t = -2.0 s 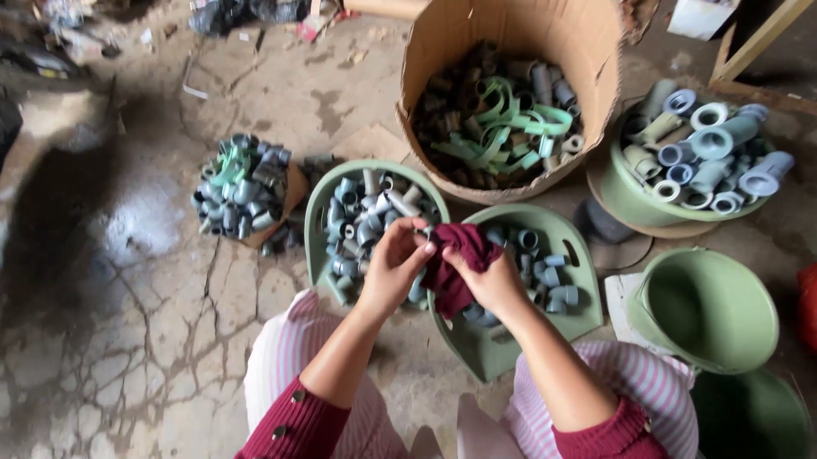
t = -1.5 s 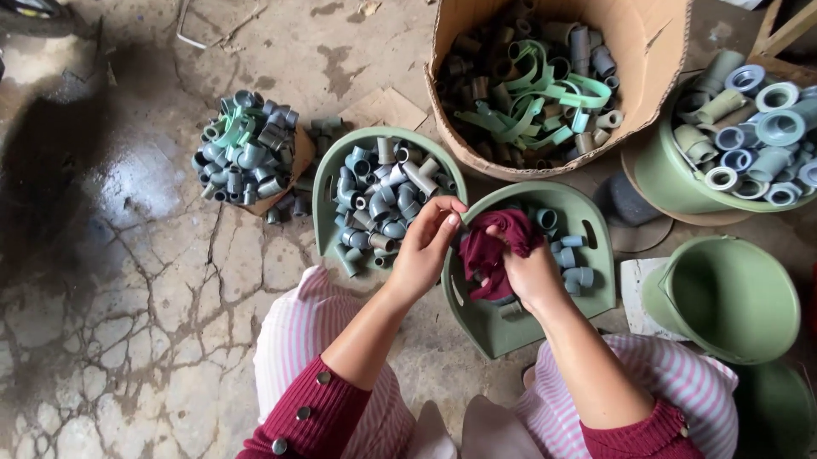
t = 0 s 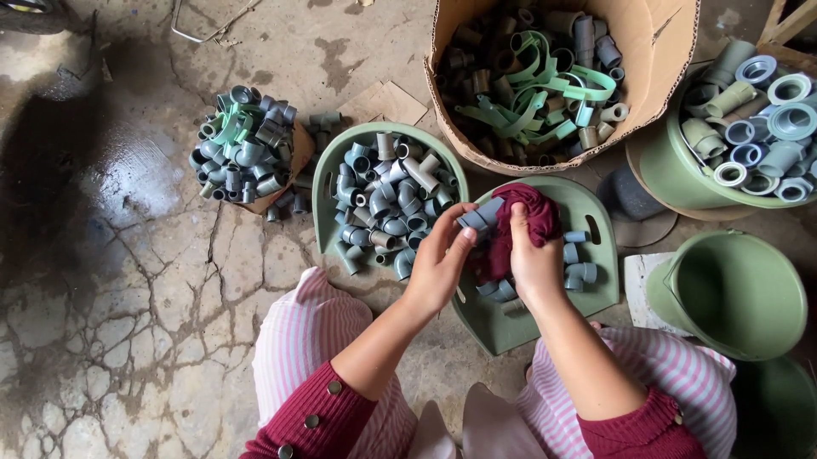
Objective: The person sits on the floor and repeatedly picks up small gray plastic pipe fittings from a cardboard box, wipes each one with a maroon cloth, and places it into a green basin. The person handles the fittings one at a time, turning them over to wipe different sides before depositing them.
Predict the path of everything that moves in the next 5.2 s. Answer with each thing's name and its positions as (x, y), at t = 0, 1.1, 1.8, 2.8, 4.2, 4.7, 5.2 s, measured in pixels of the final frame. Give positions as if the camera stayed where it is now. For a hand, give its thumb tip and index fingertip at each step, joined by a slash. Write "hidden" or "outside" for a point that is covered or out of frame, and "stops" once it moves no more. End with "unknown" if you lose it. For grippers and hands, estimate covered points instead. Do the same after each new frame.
maroon cloth: (523, 223) (533, 272) (504, 241) (480, 240) (691, 192) (691, 167) (653, 163)
blue-gray pipe fitting: (481, 217) (472, 222) (470, 212) (439, 209) (501, 259) hidden hidden
left hand: (471, 230)/(474, 207) (453, 241)/(455, 217) (470, 238)/(452, 219) (411, 204)/(438, 247) (493, 244)/(494, 261) (487, 205)/(482, 200) (515, 79)/(516, 75)
right hand: (515, 208)/(527, 205) (521, 218)/(513, 250) (473, 236)/(501, 202) (474, 255)/(468, 218) (709, 165)/(700, 186) (716, 133)/(702, 139) (685, 164)/(670, 149)

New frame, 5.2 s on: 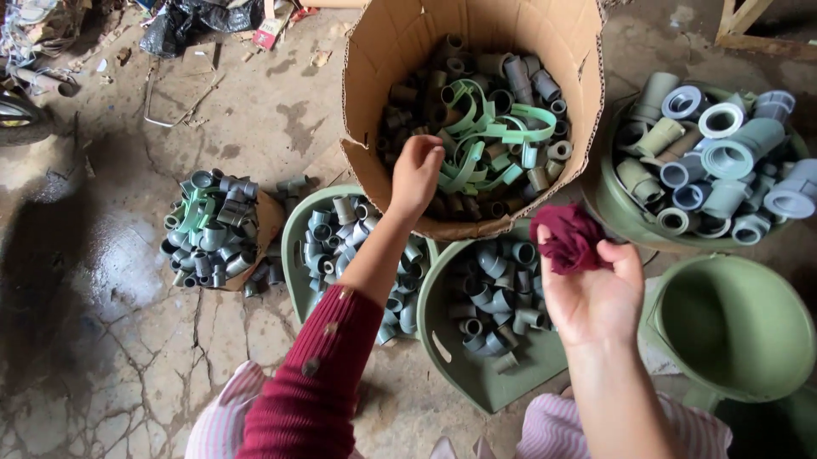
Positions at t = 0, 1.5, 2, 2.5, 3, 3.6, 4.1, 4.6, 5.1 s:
maroon cloth: (568, 237) (448, 342) (413, 380) (453, 338) (413, 372) (426, 355) (442, 354) (429, 361) (439, 350)
gray-green pipe fitting: hidden hidden (397, 368) (411, 324) (394, 344) (375, 340) (393, 338) (391, 349) (407, 337)
left hand: (432, 146)/(434, 141) (423, 345)/(424, 327) (405, 328)/(407, 307) (403, 337)/(407, 312) (379, 326)/(393, 328) (391, 359)/(382, 320) (391, 361)/(394, 317) (380, 347)/(394, 314) (397, 347)/(422, 342)
right hand: (598, 239)/(585, 219) (434, 361)/(446, 341) (378, 385)/(396, 382) (423, 338)/(441, 338) (391, 383)/(399, 312) (420, 325)/(412, 328) (408, 344)/(424, 327) (407, 385)/(416, 325) (411, 347)/(418, 342)

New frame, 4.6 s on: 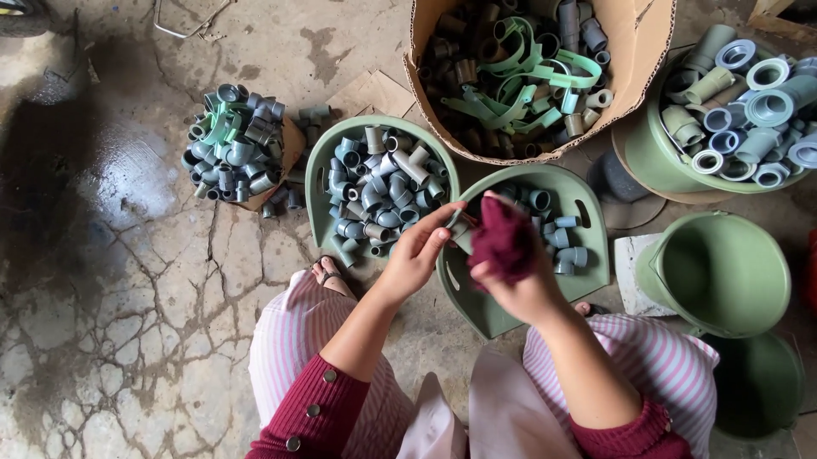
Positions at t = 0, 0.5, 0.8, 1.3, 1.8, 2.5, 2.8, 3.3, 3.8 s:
maroon cloth: (502, 238) (499, 240) (513, 223) (515, 233) (528, 242) (668, 192) (684, 186) (652, 190) (617, 183)
gray-green pipe fitting: (463, 231) (471, 227) (475, 225) (471, 238) (481, 238) (549, 226) hidden hidden hidden
left hand: (451, 230)/(463, 205) (466, 232)/(486, 231) (476, 234)/(465, 230) (456, 228)/(471, 269) (460, 224)/(475, 262) (547, 232)/(524, 238) (526, 224)/(531, 222) (513, 156)/(525, 164) (564, 164)/(540, 178)
right hand: (481, 256)/(492, 208) (475, 235)/(478, 234) (485, 214)/(498, 210) (481, 242)/(490, 231) (490, 244)/(516, 211) (688, 180)/(676, 167) (705, 175)/(694, 162) (671, 177)/(661, 164) (593, 194)/(609, 180)

